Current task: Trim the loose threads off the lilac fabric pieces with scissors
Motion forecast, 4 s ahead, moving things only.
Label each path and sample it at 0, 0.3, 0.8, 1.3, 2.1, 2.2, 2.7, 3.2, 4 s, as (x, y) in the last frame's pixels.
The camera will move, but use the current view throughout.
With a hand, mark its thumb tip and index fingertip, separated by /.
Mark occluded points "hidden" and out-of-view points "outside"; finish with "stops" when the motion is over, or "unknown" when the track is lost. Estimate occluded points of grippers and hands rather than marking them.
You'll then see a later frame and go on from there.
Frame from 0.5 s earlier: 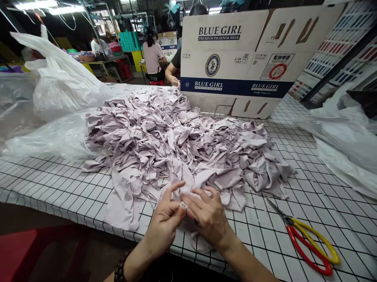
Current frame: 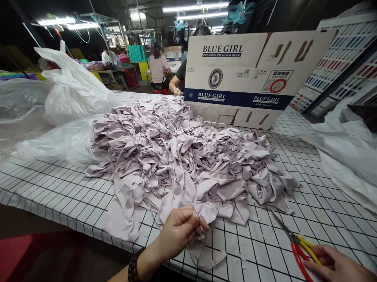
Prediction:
red and yellow handled scissors: (274, 247) (257, 244) (232, 241) (227, 243) (226, 246) (226, 246) (228, 249) (292, 246) (278, 250)
lilac fabric piece: (183, 201) (182, 202) (184, 205) (184, 207) (183, 206) (183, 206) (183, 206) (181, 215) (156, 222)
left hand: (202, 214)/(209, 232) (204, 216)/(214, 221) (209, 223)/(207, 245) (204, 226)/(203, 250) (208, 229)/(211, 245) (208, 229)/(212, 247) (208, 228)/(213, 249) (159, 200)/(165, 208) (128, 211)/(127, 235)

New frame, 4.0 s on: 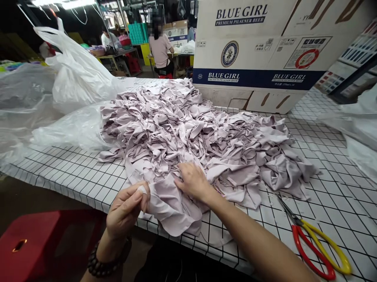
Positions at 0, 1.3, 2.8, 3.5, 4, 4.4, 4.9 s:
red and yellow handled scissors: (307, 235) (307, 235) hidden (235, 218) (236, 220) (237, 220) (269, 217)
lilac fabric piece: (170, 204) (185, 183) (194, 179) (191, 180) stops
left hand: (144, 192)/(144, 214) (198, 210)/(207, 222) (217, 198)/(221, 211) (209, 202)/(213, 219) (214, 203)/(218, 218) stops
right hand: (178, 177)/(177, 172) (208, 205)/(190, 192) unknown

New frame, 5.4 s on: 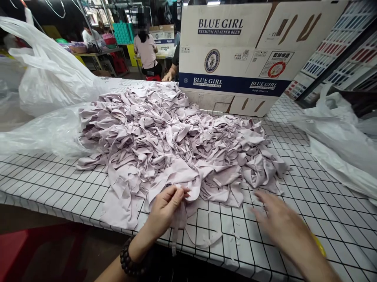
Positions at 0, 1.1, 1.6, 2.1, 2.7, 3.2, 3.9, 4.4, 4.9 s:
red and yellow handled scissors: (318, 246) (318, 246) (318, 246) (318, 246) (318, 246) (318, 246) (318, 246) (318, 246) (286, 222)
lilac fabric piece: hidden hidden hidden (190, 175) (185, 180) (181, 181) (180, 183) (181, 175) (184, 178)

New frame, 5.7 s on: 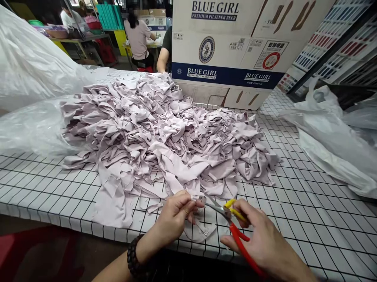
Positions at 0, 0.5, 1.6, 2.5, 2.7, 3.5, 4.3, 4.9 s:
red and yellow handled scissors: (233, 222) (216, 215) (214, 215) (215, 218) (216, 219) (191, 194) (263, 206) (218, 193)
lilac fabric piece: (180, 172) (177, 171) (175, 172) (176, 172) (176, 172) (171, 177) (174, 183) (170, 187)
left hand: (197, 201)/(201, 212) (195, 202)/(197, 214) (196, 204)/(198, 216) (196, 205)/(201, 217) (196, 205)/(200, 218) (174, 211)/(179, 223) (199, 196)/(214, 198) (197, 212)/(200, 215)
right hand: (226, 233)/(234, 219) (210, 223)/(219, 214) (209, 222)/(219, 214) (207, 221)/(223, 223) (208, 220)/(225, 224) (185, 201)/(191, 198) (228, 210)/(242, 216) (197, 191)/(207, 194)

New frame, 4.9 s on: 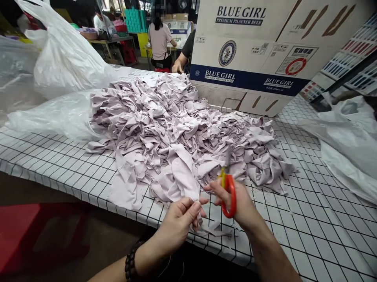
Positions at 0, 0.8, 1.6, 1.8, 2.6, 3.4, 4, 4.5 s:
red and yellow handled scissors: (227, 186) (191, 184) (206, 190) (204, 190) (199, 188) (199, 192) (199, 195) (197, 195)
lilac fabric piece: (180, 177) (177, 170) stops
left hand: (205, 202)/(207, 207) (179, 192)/(183, 209) (187, 190)/(187, 208) (186, 191)/(187, 209) (190, 194)/(191, 209) (190, 195)/(189, 209) (189, 195)/(187, 209) (189, 197)/(189, 212)
right hand: (206, 184)/(215, 189) (177, 194)/(187, 188) (206, 212)/(215, 206) (205, 211)/(216, 208) (203, 207)/(220, 210) (203, 207)/(221, 215) (202, 212)/(220, 216) (202, 211)/(223, 218)

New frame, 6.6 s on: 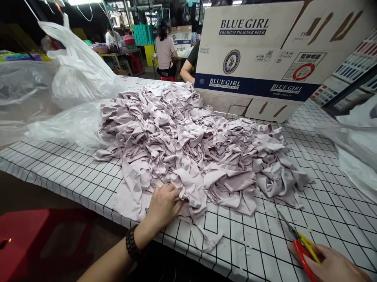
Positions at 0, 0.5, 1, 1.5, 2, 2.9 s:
red and yellow handled scissors: (300, 244) (291, 240) stops
lilac fabric piece: (187, 188) (160, 74) hidden hidden hidden hidden
lilac fabric piece: hidden (196, 184) (200, 188) (194, 174) (193, 194) (178, 196)
left hand: (183, 201)/(182, 197) (154, 34)/(160, 55) (208, 177)/(199, 183) (190, 169)/(200, 173) (198, 199)/(203, 226) (188, 205)/(197, 212)

